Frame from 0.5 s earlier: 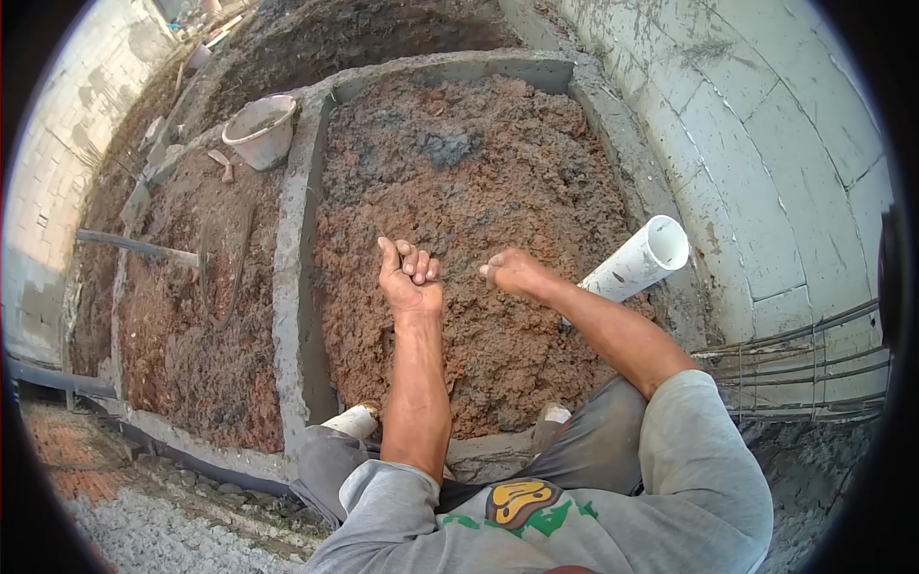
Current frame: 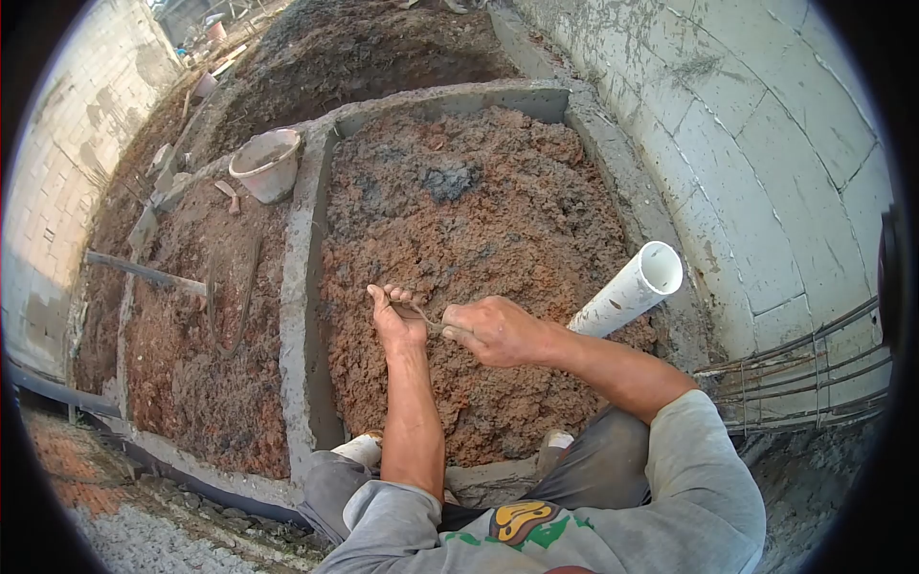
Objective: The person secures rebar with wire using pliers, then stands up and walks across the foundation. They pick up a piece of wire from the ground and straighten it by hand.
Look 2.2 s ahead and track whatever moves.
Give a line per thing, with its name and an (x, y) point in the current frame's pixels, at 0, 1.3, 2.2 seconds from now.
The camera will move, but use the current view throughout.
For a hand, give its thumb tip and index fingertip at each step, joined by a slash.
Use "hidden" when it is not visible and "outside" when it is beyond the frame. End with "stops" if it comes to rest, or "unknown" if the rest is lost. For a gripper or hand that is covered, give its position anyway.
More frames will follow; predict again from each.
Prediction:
piece of thin metal wire: (428, 320) (432, 284) (431, 319)
right hand: (450, 338)/(457, 331) (489, 259)/(493, 257) (503, 343)/(496, 339)

